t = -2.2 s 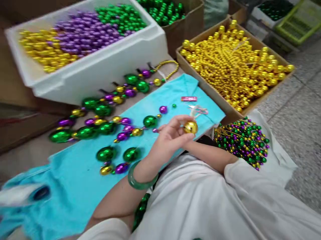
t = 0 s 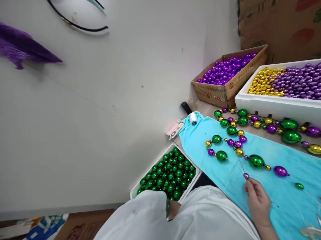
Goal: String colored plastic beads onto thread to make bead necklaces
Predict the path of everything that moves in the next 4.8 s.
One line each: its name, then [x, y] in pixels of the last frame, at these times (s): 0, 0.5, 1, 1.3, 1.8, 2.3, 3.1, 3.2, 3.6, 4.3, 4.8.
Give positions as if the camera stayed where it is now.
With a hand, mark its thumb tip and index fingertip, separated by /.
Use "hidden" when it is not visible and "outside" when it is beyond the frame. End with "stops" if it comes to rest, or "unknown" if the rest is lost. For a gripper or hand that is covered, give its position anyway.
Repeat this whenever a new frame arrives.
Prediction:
long beading needle with thread: [242, 167] [240, 166] [244, 167] [249, 169] [249, 168] [250, 164] [245, 160] [246, 161] [246, 163] [264, 147] [268, 154]
small light purple bead: [246, 176] [245, 176] [247, 176] [252, 177] [252, 178] [252, 173] [250, 171] [250, 172] [251, 173] [267, 170] [276, 178]
medium gold bead: hidden hidden hidden hidden hidden hidden [225, 130] [225, 130] [226, 133] [267, 163] [273, 170]
right hand: [248, 183]/[247, 181] [247, 183]/[245, 181] [248, 183]/[248, 180] [250, 182]/[251, 181] [249, 182]/[252, 181] [251, 180]/[252, 178] [251, 179]/[250, 176] [251, 179]/[250, 177] [252, 180]/[252, 179] [266, 175]/[263, 175] [278, 183]/[272, 181]

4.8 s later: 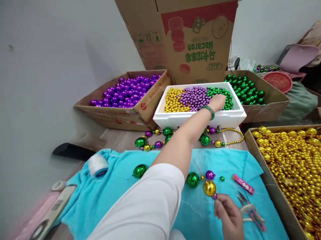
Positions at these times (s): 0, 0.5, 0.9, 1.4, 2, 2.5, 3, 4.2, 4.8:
long beading needle with thread: [201, 172] [221, 166] [227, 161] [193, 169] [183, 178] [188, 181] [192, 168] [182, 181] [186, 178]
small light purple bead: [214, 196] [228, 190] [236, 189] [208, 198] [197, 207] [197, 201] [205, 201] [199, 208] [201, 202]
medium gold bead: [210, 188] [225, 183] [232, 181] [205, 185] [196, 192] [195, 187] [205, 188] [198, 194] [200, 190]
small green bead: hidden hidden hidden [181, 152] [172, 162] [181, 173] [202, 176] [194, 185] [197, 181]
medium purple bead: [174, 174] [174, 174] [174, 174] [174, 174] [174, 174] [174, 174] [174, 174] [170, 164] [180, 166]
left hand: [223, 103]/[224, 102] [227, 100]/[227, 100] [232, 103]/[235, 102] [176, 155]/[178, 151] [164, 165]/[166, 162] [174, 182]/[175, 167] [168, 174]/[168, 168] [162, 178]/[163, 163] [164, 179]/[165, 161]
right hand: [217, 201]/[213, 201] [230, 197]/[226, 193] [237, 196]/[234, 193] [211, 206]/[209, 203] [201, 214]/[200, 211] [199, 209]/[200, 207] [208, 205]/[209, 204] [204, 212]/[204, 212] [205, 207]/[205, 207]

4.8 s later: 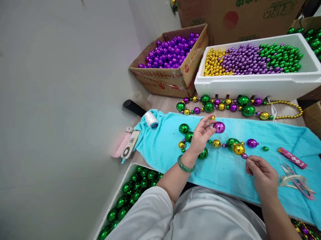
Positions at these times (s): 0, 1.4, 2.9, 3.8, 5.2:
long beading needle with thread: [228, 137] [248, 148] [241, 130] [232, 143] [221, 147]
small light purple bead: [244, 156] [222, 162] stops
medium gold bead: [239, 149] hidden [227, 159] stops
small green bead: [234, 143] hidden [234, 159] stops
medium purple bead: [219, 127] hidden [239, 164] stops
small gold bead: hidden hidden hidden [217, 122] [234, 157]
large green bead: [184, 129] [184, 129] [184, 129] [184, 129] [195, 127]
left hand: [215, 129]/[213, 116] [256, 146]/[262, 146] [219, 67]/[222, 65] [215, 120]/[219, 118] [192, 130]/[195, 123]
right hand: [248, 160]/[247, 161] [247, 157]/[247, 146] [249, 152]/[246, 151] [245, 164]/[243, 162] [238, 163]/[236, 162]

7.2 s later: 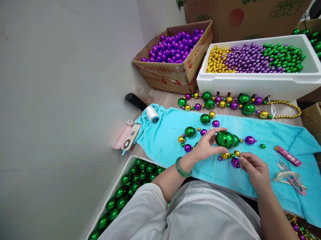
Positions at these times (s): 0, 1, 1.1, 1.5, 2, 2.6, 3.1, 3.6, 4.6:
long beading needle with thread: [236, 153] [272, 130] [273, 131] [262, 128] [260, 130] [245, 131] [238, 135] [241, 134] [246, 129]
large green bead: [225, 139] [245, 156] stops
small light purple bead: hidden hidden hidden hidden hidden [235, 108] [226, 111] [236, 124] [254, 149]
medium gold bead: [212, 115] [212, 115] [212, 115] [212, 115] hidden hidden hidden hidden [221, 114]
left hand: [230, 153]/[228, 131] [292, 126]/[307, 128] [287, 117]/[298, 117] [250, 61]/[251, 63] unknown
right hand: [239, 158]/[238, 157] [263, 151]/[260, 150] [266, 150]/[263, 150] [264, 152]/[260, 152] [265, 153]/[261, 152] [257, 152]/[253, 152] [251, 155]/[248, 155] [249, 158]/[249, 154] [255, 156]/[253, 155]

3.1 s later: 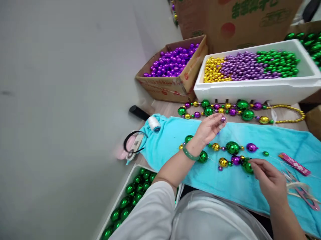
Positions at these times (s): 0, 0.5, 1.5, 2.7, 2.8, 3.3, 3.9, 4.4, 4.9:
long beading needle with thread: [238, 143] [241, 142] [246, 136] [233, 146] [233, 146] [237, 148] [253, 132] [260, 131] [267, 130]
small light purple bead: [223, 120] [234, 132] [256, 158] [245, 162] [245, 162] [246, 162] [261, 159] [267, 157] [272, 154]
medium gold bead: hidden hidden [219, 122] [217, 125] [218, 126] [225, 130] [258, 151] [265, 148] [270, 145]
left hand: [222, 117]/[224, 115] [231, 129]/[229, 116] [225, 125]/[223, 118] [212, 116]/[222, 121] [214, 118]/[223, 122] [227, 128]/[230, 126] [251, 143]/[253, 136] [238, 96]/[239, 97] [286, 69]/[289, 70]
right hand: [252, 165]/[250, 164] [251, 167]/[251, 163] [257, 165]/[255, 164] [248, 169]/[246, 168] [247, 168]/[245, 168] [249, 167]/[247, 167] [261, 164]/[260, 165] [269, 162]/[266, 163] [274, 159]/[269, 158]

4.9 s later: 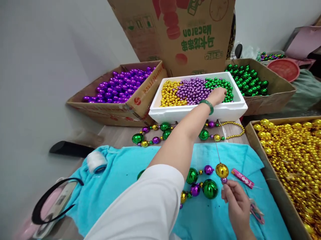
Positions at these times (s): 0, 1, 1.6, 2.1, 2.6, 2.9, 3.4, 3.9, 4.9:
long beading needle with thread: [218, 153] [220, 152] [188, 163] [187, 166] [200, 158] [195, 160] [187, 163] [188, 164] [199, 177]
small light purple bead: [224, 180] [229, 182] [202, 194] [202, 196] [212, 190] [211, 191] [207, 194] stops
medium gold bead: [222, 171] [227, 171] [197, 183] [197, 184] [208, 179] [206, 180] [201, 184] [201, 185] [203, 183]
small green bead: hidden [221, 101] [172, 152] [171, 158] [203, 168] [200, 169] [194, 174] [195, 175] [197, 173]
medium purple bead: [175, 159] [175, 159] [175, 159] [175, 159] [177, 159] [177, 152] [172, 152] [174, 153] [187, 172]
left hand: [224, 96]/[226, 97] [220, 101]/[225, 98] [171, 153]/[174, 146] [172, 165]/[172, 143] [175, 163]/[180, 156] [179, 158]/[182, 147] [168, 150]/[174, 146] [169, 148]/[176, 146] [183, 168]/[186, 163]
right hand: [226, 186]/[223, 185] [231, 190]/[229, 190] [204, 204]/[203, 203] [203, 204]/[202, 203] [214, 197]/[213, 196] [213, 199]/[212, 198] [209, 202]/[209, 202] [210, 203]/[209, 203] [210, 200]/[210, 198]

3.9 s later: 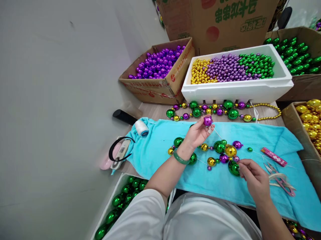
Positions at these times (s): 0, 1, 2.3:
long beading needle with thread: [218, 134] [229, 145] [304, 169]
large green bead: [234, 168] [234, 168] [248, 165]
small light purple bead: [236, 159] [237, 157] [253, 173]
medium gold bead: [231, 151] [233, 150] [261, 173]
small green bead: [224, 143] [227, 142] [272, 172]
medium purple bead: [208, 121] [223, 134] [286, 171]
left hand: [203, 117]/[209, 116] [221, 131]/[220, 129] [217, 173]/[215, 161]
right hand: [240, 165]/[237, 165] [239, 162]/[239, 162] [302, 167]/[309, 173]

